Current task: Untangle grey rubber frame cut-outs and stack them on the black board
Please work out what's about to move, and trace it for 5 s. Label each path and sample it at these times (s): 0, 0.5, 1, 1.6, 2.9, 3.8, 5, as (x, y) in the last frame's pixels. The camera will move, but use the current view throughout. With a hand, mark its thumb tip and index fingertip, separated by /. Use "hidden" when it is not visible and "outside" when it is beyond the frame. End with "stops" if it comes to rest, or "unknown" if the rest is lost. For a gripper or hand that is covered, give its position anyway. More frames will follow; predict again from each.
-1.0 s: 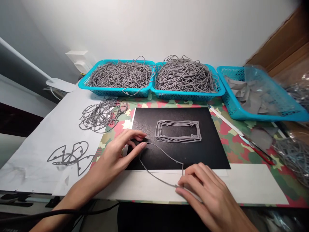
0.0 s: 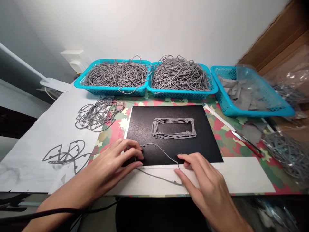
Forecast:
grey rubber frame cut-out: (158, 164) (158, 162) (163, 155) (162, 153) (166, 158) (165, 154) (165, 158)
left hand: (137, 162)/(142, 160) (139, 147)/(137, 150) (142, 146)/(146, 148) (143, 142)/(145, 143) (147, 142)/(147, 148) (148, 141)/(146, 144) (146, 145)/(145, 146)
right hand: (179, 169)/(178, 162) (185, 155)/(183, 161) (192, 146)/(192, 152) (185, 147)/(184, 142) (190, 145)/(189, 153) (193, 142)/(188, 149) (181, 151)/(187, 153)

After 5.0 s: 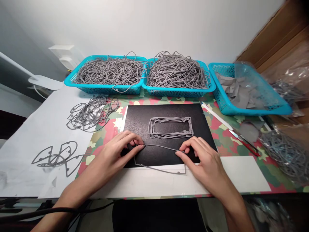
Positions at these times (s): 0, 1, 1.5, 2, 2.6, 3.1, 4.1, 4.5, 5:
grey rubber frame cut-out: (160, 159) (161, 161) (162, 158) (162, 153) (163, 153) (162, 154) (171, 144) (172, 127) (170, 126)
left hand: (141, 146)/(140, 146) (143, 145)/(142, 144) (141, 144)/(143, 146) (139, 153)/(140, 152) (137, 163)/(138, 167) (136, 146)/(137, 146) (148, 135)/(149, 133) (159, 117)/(153, 121) (155, 114)/(151, 119)
right hand: (177, 151)/(183, 153) (181, 150)/(184, 151) (185, 147)/(186, 152) (183, 161)/(183, 156) (188, 159)/(188, 164) (188, 147)/(189, 149) (194, 135)/(192, 138) (189, 119)/(191, 125) (188, 117)/(188, 122)

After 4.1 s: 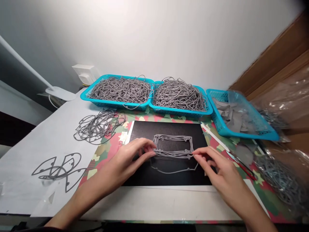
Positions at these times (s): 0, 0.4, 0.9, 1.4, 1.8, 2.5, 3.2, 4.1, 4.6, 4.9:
grey rubber frame cut-out: (174, 162) (175, 145) (173, 144) (174, 146) (174, 147) hidden hidden hidden hidden hidden
grey rubber frame cut-out: hidden hidden hidden hidden hidden hidden hidden hidden (5, 9) (89, 91)
left hand: (153, 151)/(154, 150) (165, 136)/(158, 138) (160, 131)/(156, 135) (161, 153)/(161, 154) (159, 154)/(159, 153) (114, 123)/(115, 127) (81, 93)/(88, 99) (124, 126)/(124, 131) unknown
right hand: (195, 155)/(193, 157) (190, 138)/(192, 143) (189, 137)/(190, 140) (188, 152)/(190, 153) (187, 151)/(188, 154) (190, 145)/(191, 148) (193, 143)/(193, 144) (192, 143)/(191, 145) stops

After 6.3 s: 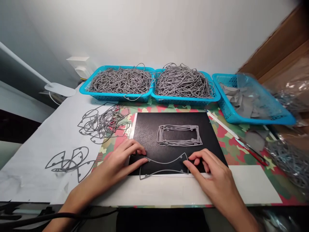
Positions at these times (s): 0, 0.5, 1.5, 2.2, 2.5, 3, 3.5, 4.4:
grey rubber frame cut-out: (164, 167) (165, 165) (179, 135) hidden hidden hidden hidden hidden
left hand: (143, 159)/(144, 158) (144, 152)/(144, 152) (165, 123)/(160, 128) (151, 122)/(148, 125) (120, 129)/(121, 130) (122, 127)/(122, 130) (16, 29)/(32, 45) unknown
right hand: (187, 160)/(192, 163) (188, 158)/(192, 162) (199, 131)/(199, 137) (202, 127)/(203, 126) (214, 127)/(214, 127) (212, 129)/(211, 129) (209, 132)/(209, 130) (190, 176)/(178, 175)

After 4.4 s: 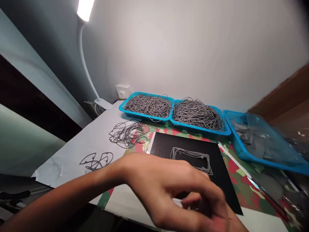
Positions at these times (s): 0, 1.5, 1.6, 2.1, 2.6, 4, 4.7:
left hand: outside (164, 172)/(167, 171) (161, 170)/(164, 170) (164, 175)/(162, 172) (163, 175)/(161, 175) (135, 144)/(138, 141) (141, 133)/(140, 134)
right hand: (202, 202)/(189, 201) (212, 185)/(205, 179) (216, 187)/(210, 181) (208, 184)/(206, 180) (209, 183)/(208, 188) (213, 157)/(210, 154) (216, 159)/(212, 155)

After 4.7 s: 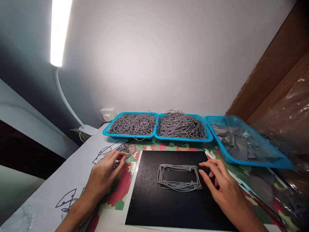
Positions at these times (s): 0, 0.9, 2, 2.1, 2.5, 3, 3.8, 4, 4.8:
grey rubber frame cut-out: hidden (98, 113) (107, 122) (108, 124) (114, 132) (86, 127) (61, 100) (96, 104) hidden
left hand: (125, 156)/(125, 157) (74, 73)/(85, 72) (98, 83)/(101, 92) unknown
right hand: (201, 170)/(199, 166) (198, 175)/(195, 170) unknown

